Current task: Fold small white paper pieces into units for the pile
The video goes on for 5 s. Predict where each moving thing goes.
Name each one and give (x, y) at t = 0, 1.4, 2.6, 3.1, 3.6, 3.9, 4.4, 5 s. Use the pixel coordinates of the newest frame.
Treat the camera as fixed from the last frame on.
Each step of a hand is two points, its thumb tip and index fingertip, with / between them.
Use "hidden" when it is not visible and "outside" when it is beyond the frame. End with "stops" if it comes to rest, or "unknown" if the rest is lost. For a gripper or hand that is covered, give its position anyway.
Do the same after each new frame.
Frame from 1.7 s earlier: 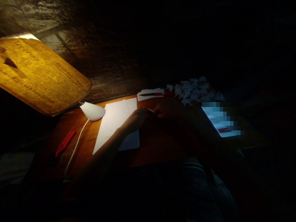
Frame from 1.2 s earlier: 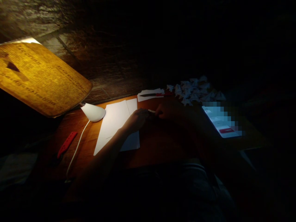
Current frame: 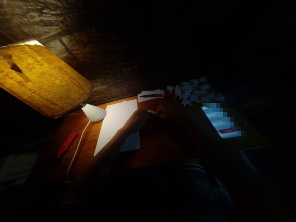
small folded white paper piece: (151, 112) (151, 112) (151, 112) (151, 112) (152, 113) (152, 112) (153, 120) (154, 120)

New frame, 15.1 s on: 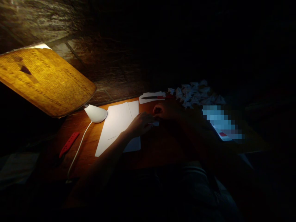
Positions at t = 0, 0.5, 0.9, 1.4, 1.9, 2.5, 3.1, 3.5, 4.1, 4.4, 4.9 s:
small folded white paper piece: (155, 123) (155, 123) (155, 123) (156, 123) (156, 123) (153, 121) (146, 113) (147, 116) (148, 116) (146, 117) (147, 112)
left hand: (152, 124)/(157, 123) (152, 124)/(157, 122) (152, 124)/(158, 121) (152, 124)/(158, 122) (152, 124)/(158, 121) (150, 123)/(153, 116) (147, 115)/(143, 115) (148, 116)/(143, 119) (148, 114)/(144, 120) (148, 116)/(143, 119) (148, 117)/(145, 114)
right hand: (156, 116)/(154, 114) (156, 117)/(153, 114) (156, 116)/(153, 114) (156, 116)/(153, 114) (157, 115)/(153, 114) (155, 118)/(153, 115) (150, 115)/(150, 109) (149, 115)/(152, 116) (147, 115)/(153, 117) (146, 119)/(151, 119) (148, 114)/(152, 112)

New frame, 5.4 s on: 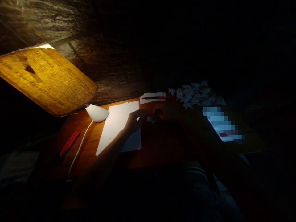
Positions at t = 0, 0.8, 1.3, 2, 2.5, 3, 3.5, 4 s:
left hand: (146, 115)/(150, 116) (144, 122)/(154, 122) (146, 123)/(155, 123) (147, 124)/(156, 124) stops

